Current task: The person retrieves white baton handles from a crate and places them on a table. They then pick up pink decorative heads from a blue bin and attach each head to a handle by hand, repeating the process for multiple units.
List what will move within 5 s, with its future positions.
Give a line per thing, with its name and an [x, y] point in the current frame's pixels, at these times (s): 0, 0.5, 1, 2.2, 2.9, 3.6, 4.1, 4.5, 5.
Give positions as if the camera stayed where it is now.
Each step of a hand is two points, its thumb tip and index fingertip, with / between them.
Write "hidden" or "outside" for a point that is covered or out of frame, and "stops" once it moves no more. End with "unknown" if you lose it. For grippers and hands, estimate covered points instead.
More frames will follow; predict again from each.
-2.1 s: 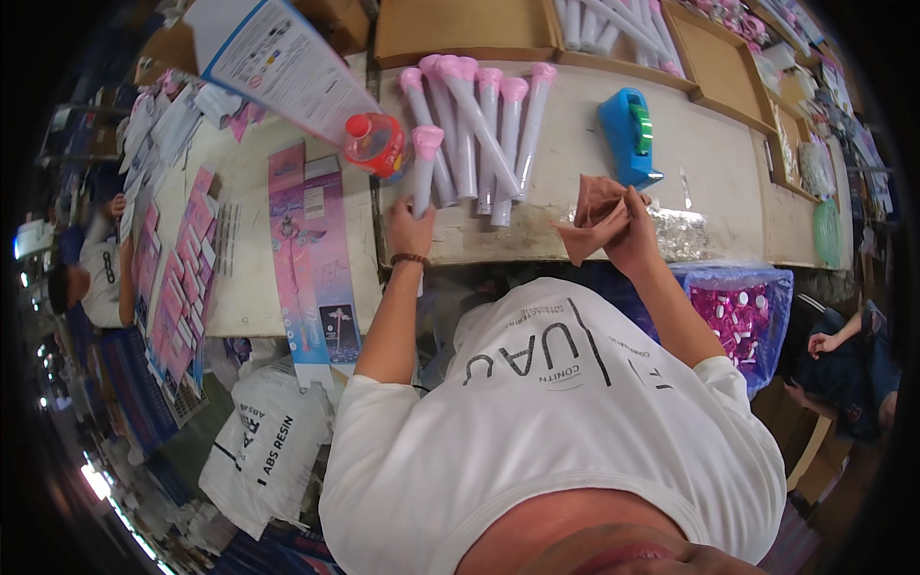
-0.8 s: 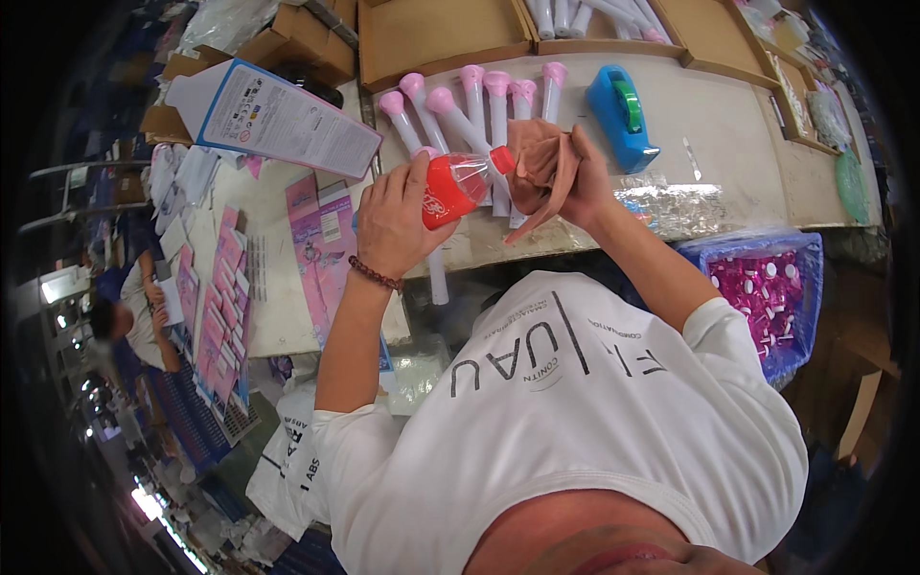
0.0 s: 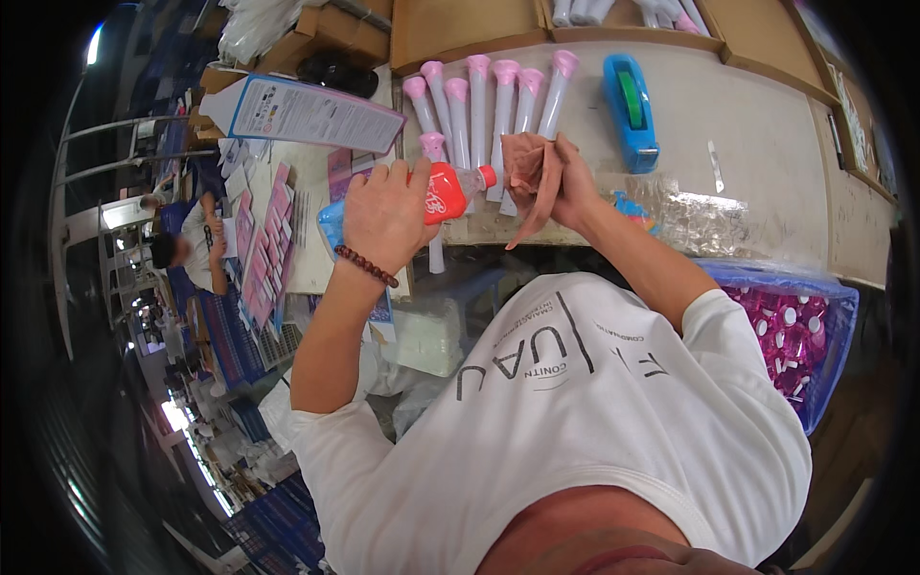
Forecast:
plastic bottle with red label and cap: [425, 197] [408, 194] [332, 209] stops
salmon-brown wiping cloth: [530, 180] [524, 177] [551, 178] [560, 201] [563, 190] [510, 127] [472, 132] [456, 257] [423, 126]
white baton with pink end: [436, 233] [436, 233] [436, 233] [521, 239] [508, 201] [491, 145] [484, 156] [446, 148] [440, 148]
left hand: [434, 222]/[429, 165] [432, 214]/[405, 168] [354, 212]/[326, 215] [490, 268]/[491, 252] [506, 240]/[509, 216] [492, 214]/[471, 198] [502, 223]/[493, 218] [455, 292]/[474, 275] [417, 161]/[420, 111]
right hand: [557, 135]/[522, 145] [553, 134]/[519, 142] [580, 143]/[551, 145] [543, 169]/[551, 206] [578, 88]/[520, 113] [554, 32]/[505, 43] [471, 48]/[465, 77] [393, 195]/[434, 213] [397, 164]/[408, 141]

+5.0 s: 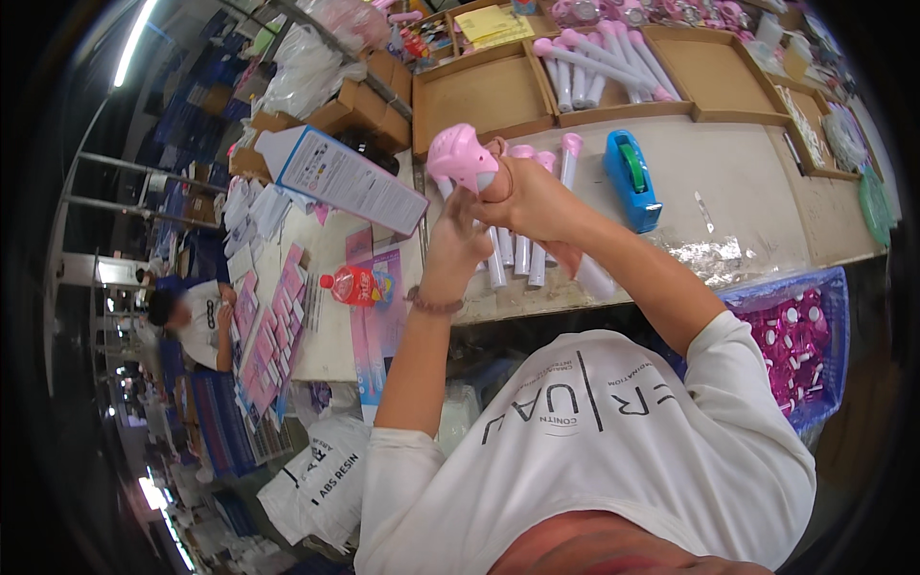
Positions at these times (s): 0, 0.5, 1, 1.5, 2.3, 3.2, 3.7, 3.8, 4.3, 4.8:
salmon-brown wiping cloth: [499, 180] [639, 317] [585, 258] [669, 182] [642, 120] [627, 167] [608, 257] [612, 273] [584, 256] [535, 217]
white baton with pink end: [510, 201] [432, 259] [508, 214] [596, 73] [592, 55] stops
white baton with pink end: [486, 220] [486, 220] [486, 220] [486, 220] [489, 228] [536, 236] [551, 291] [549, 288] [543, 256] [504, 252]
left hand: [489, 213]/[480, 175] [323, 259]/[343, 211] [502, 185]/[479, 133] [512, 263]/[505, 252] [497, 293]/[494, 291] [539, 262]/[529, 244] [521, 313]/[523, 291] [517, 308]/[521, 283] [545, 293]/[549, 273] [498, 307]/[498, 296]
right hand: [477, 210]/[482, 194] [580, 332]/[576, 325] [567, 268]/[572, 262] [633, 140]/[640, 144] [604, 86]/[615, 93] [648, 145]/[617, 135] [584, 226]/[604, 268] [580, 237]/[604, 278] [608, 156]/[551, 173] [580, 134]/[543, 141]

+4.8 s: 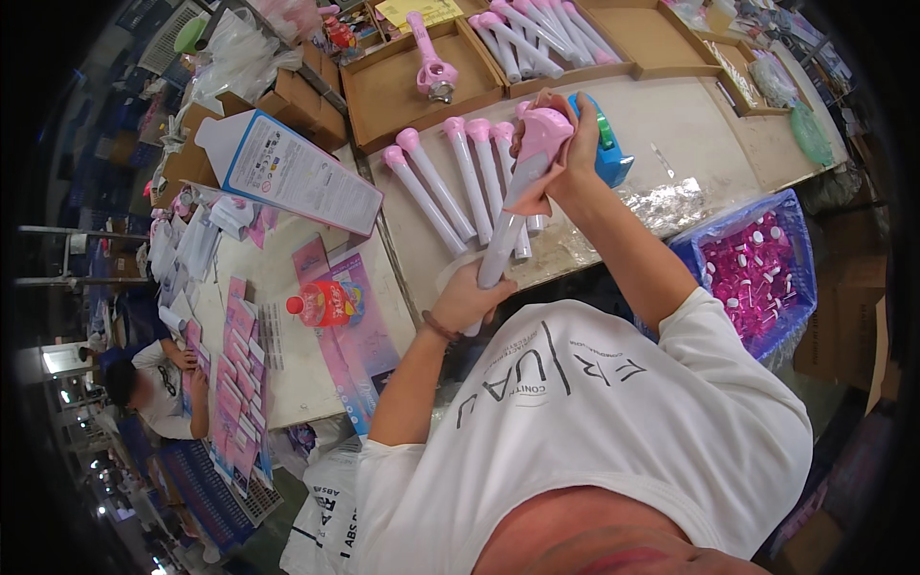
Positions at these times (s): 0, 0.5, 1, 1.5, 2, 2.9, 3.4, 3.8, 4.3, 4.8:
salmon-brown wiping cloth: [543, 180] [532, 202] [511, 206] [536, 173] [634, 249] [643, 153] [628, 100] [631, 118] [640, 192] [662, 196]
white baton with pink end: [510, 223] [493, 219] [509, 168] [502, 126] [547, 206] [563, 48] [532, 42] stops
white baton with pink end: [471, 181] [471, 181] [471, 181] [471, 181] [471, 181] [471, 181] [465, 172] [458, 170] [593, 256] [587, 262]
left hand: [508, 285]/[500, 275] [524, 296]/[521, 291] [514, 248]/[493, 227] [498, 196]/[473, 169] [580, 174]/[582, 193] [535, 180]/[499, 164] [494, 207]/[476, 201] [470, 182]/[456, 180] [590, 296]/[578, 297] [568, 297]/[562, 283]
right hand: [581, 92]/[544, 101] [508, 111]/[484, 137] [475, 122]/[489, 143] [519, 189]/[519, 193] [596, 197]/[578, 218] [603, 110]/[607, 122] [635, 69]/[618, 55] [649, 90]/[623, 70] [627, 181]/[620, 186] [660, 174]/[668, 218]

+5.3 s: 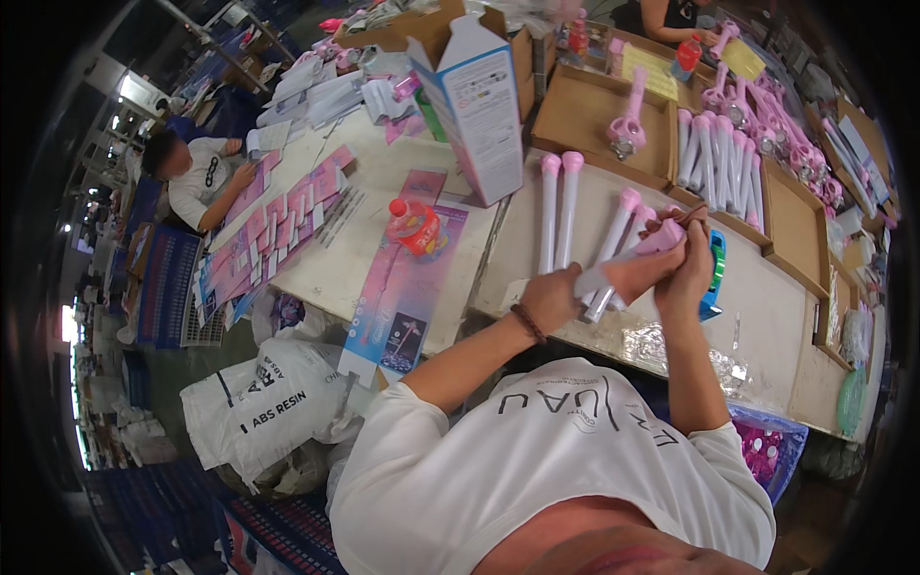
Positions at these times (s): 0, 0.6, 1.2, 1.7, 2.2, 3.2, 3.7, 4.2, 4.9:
salmon-brown wiping cloth: [647, 269] [620, 254] [624, 231] [684, 266] [640, 247] [631, 334] [683, 367] [750, 277] [761, 283]
white baton with pink end: [604, 273] [562, 263] [587, 253] [663, 279] [636, 218] [613, 239] [654, 236] [763, 204] [755, 195]
left hand: [577, 295]/[575, 281] [557, 293]/[556, 276] [581, 292]/[562, 277] [623, 362]/[626, 355] [651, 217]/[646, 196] [682, 218]/[671, 200] [662, 216]/[651, 199] [595, 293]/[585, 286] [585, 265]/[574, 258]
right hand: [695, 221]/[677, 215] [643, 193]/[638, 173] [681, 172]/[654, 160] [695, 196]/[674, 192] [638, 266]/[632, 261] [608, 297]/[611, 291] [667, 329]/[674, 307] [764, 242]/[761, 245] [785, 270]/[775, 242]

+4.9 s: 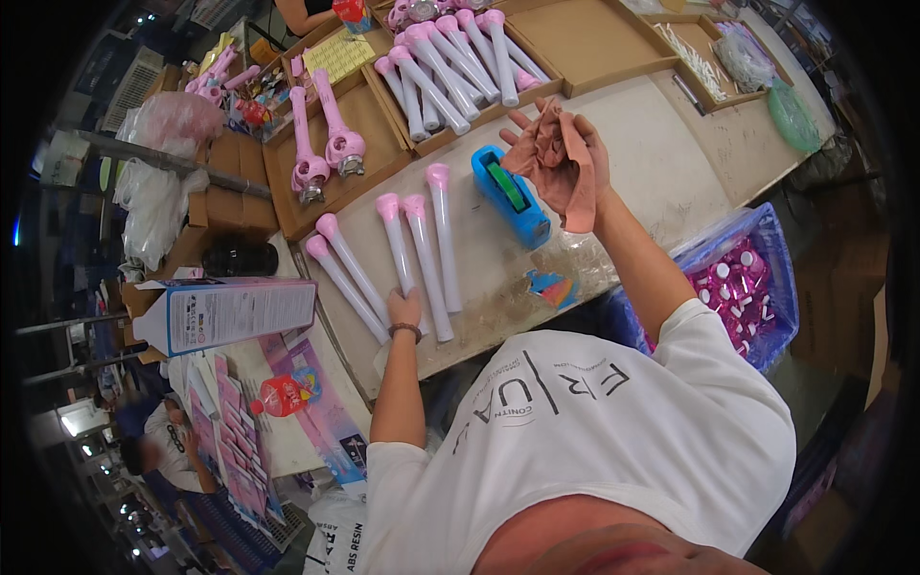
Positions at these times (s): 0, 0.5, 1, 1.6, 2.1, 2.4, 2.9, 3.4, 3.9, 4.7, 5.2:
salmon-brown wiping cloth: [558, 162] [476, 316] [502, 405] [591, 457] [682, 408] [674, 400] [669, 418] [659, 474] [665, 427] [671, 403] [677, 433]
white baton with pink end: [398, 254] [396, 425] [403, 447] [571, 532] [693, 426] [708, 430] [681, 456] [674, 530] [696, 487] [691, 447] [675, 457]
left hand: [414, 287]/[405, 286] [442, 396]/[438, 389] [450, 376]/[445, 362] [516, 396]/[524, 373] [620, 344]/[642, 320] [658, 367]/[666, 342] [629, 388]/[644, 366] [562, 431]/[591, 422] [571, 425]/[602, 405] [616, 395]/[632, 363] [586, 372]/[582, 358]
right hand: [573, 119]/[535, 103] [455, 300]/[457, 309] [446, 353]/[462, 368] [515, 453]/[540, 452] [731, 339]/[685, 357] [733, 361]/[712, 351] [731, 379]/[708, 373] [673, 449]/[641, 458] [693, 403]/[643, 425] [698, 374]/[708, 352] [715, 403]/[705, 402]

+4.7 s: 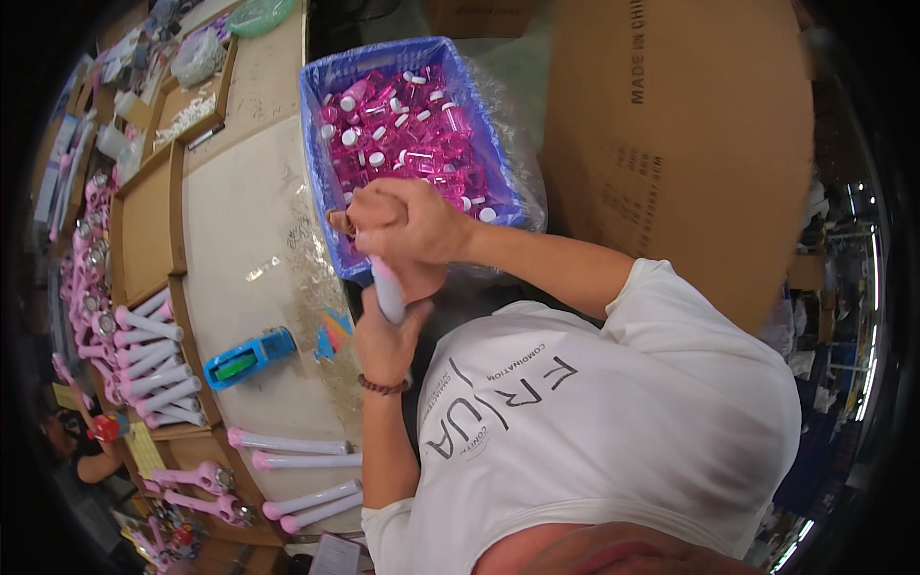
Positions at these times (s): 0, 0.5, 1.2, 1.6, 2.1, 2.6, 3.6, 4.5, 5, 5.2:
salmon-brown wiping cloth: [407, 266] [481, 235] [543, 335] [605, 345] [641, 341] [638, 296] [617, 173] outside outside outside
white baton with pink end: [390, 298] [423, 278] [462, 349] [609, 272] [640, 298] [652, 281] [569, 94] outside outside outside
left hand: [422, 308]/[388, 287] [400, 333]/[383, 335] [379, 352]/[384, 341] [466, 287]/[481, 247] [425, 330]/[419, 305] [417, 355]/[408, 338] [425, 347]/[409, 337] [410, 361]/[397, 357] [393, 350]/[382, 347] [398, 348]/[386, 346]
right hand: [361, 238]/[358, 209] [442, 185]/[446, 196] [485, 319]/[493, 328] [598, 309]/[601, 309] [640, 323]/[645, 318] [669, 294]/[671, 293] [604, 140]/[607, 123] outside outside outside

